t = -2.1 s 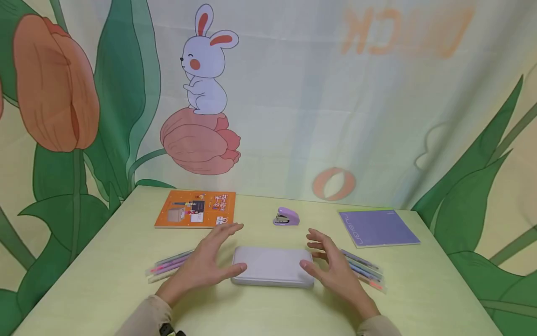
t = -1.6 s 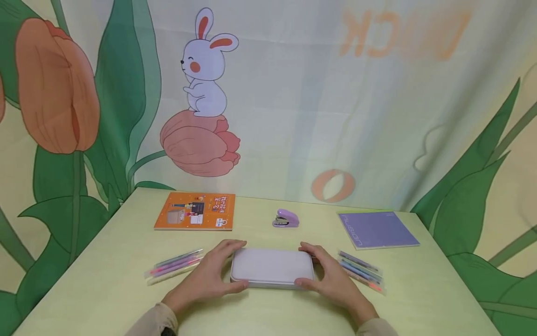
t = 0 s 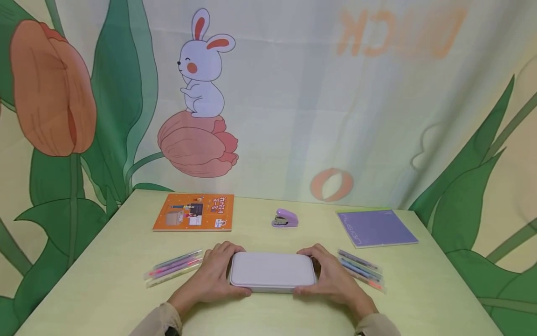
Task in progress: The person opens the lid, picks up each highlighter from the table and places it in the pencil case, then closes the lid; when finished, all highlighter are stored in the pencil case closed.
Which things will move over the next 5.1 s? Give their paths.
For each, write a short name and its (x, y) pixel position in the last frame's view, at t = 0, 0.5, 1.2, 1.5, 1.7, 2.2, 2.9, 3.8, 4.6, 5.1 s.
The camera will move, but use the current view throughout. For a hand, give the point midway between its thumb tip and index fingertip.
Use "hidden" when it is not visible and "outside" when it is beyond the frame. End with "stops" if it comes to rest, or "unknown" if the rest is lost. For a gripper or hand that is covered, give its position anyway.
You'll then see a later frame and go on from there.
translucent plastic pencil case: (273, 272) (273, 271) (273, 265) (274, 261) stops
right hand: (293, 263) (295, 257) (302, 239) (305, 238) (304, 235) (306, 240) (301, 260) (313, 244) (351, 244) (353, 251)

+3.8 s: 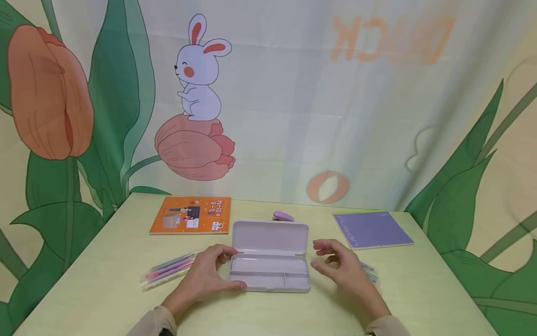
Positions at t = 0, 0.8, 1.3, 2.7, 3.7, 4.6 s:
grayish purple highlighter: (365, 266) (365, 266) (357, 261) (288, 241) (268, 265) (269, 265)
right hand: (310, 246) (347, 246) (349, 252) (288, 235) (271, 252) (294, 237)

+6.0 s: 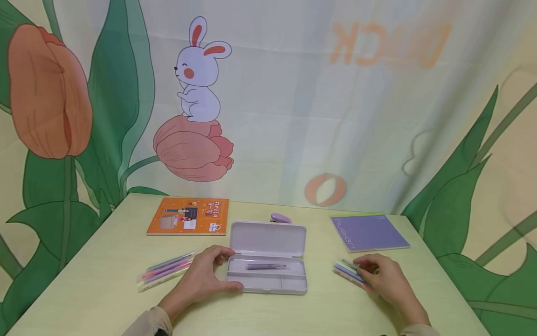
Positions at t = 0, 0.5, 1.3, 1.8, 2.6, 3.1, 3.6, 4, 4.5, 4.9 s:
dark green highlighter: (357, 268) (360, 264) (326, 248) (288, 243) (270, 268) stops
blue highlighter: (352, 274) (352, 274) (352, 274) (352, 274) (352, 274) (352, 274) (352, 274) (352, 275) (355, 269) (354, 261)
right hand: (348, 260) (350, 254) (316, 239) (284, 237) (278, 242) (307, 233) (341, 248) (342, 263) (344, 258) (341, 251)

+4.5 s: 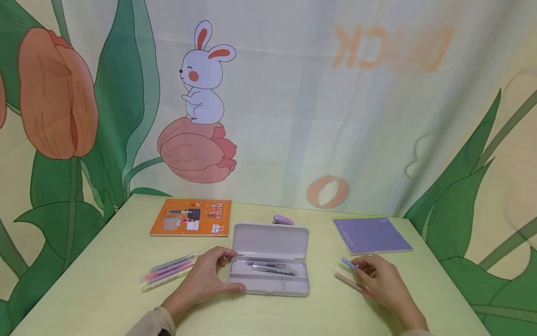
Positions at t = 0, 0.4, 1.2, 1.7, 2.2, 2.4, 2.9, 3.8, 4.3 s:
blue highlighter: (358, 271) (356, 263) (302, 254) (275, 257) (270, 266) (268, 272) stops
right hand: (346, 260) (344, 253) (295, 246) (269, 248) (267, 253) (268, 250) (278, 242) (326, 231) (338, 251)

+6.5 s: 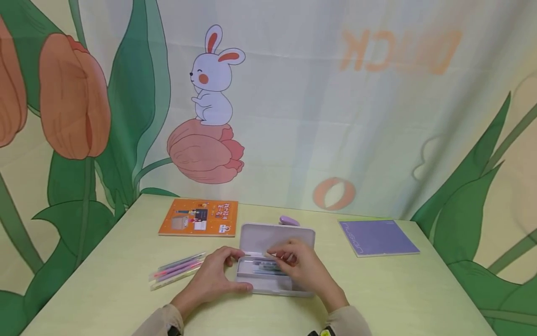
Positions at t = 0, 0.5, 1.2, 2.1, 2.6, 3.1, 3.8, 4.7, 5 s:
light green highlighter: (181, 261) (181, 261) (181, 261) (181, 261) (181, 261) (181, 261) (181, 256) (221, 250) (243, 253)
left hand: (251, 262) (251, 262) (251, 262) (244, 252) (218, 229) (204, 242) (197, 248) (235, 244) (254, 247)
right hand: (272, 251) (284, 246) (308, 257) (307, 267) stops

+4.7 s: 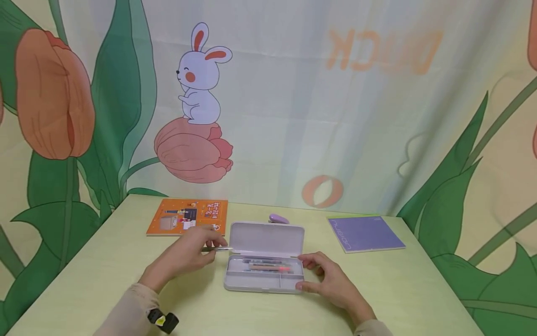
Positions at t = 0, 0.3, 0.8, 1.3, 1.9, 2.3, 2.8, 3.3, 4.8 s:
light green highlighter: (210, 249) (232, 251) (260, 252) (266, 262) stops
left hand: (224, 243) (244, 245) (273, 244) (270, 237) (262, 231) (236, 224) (203, 240) (190, 251) (190, 252)

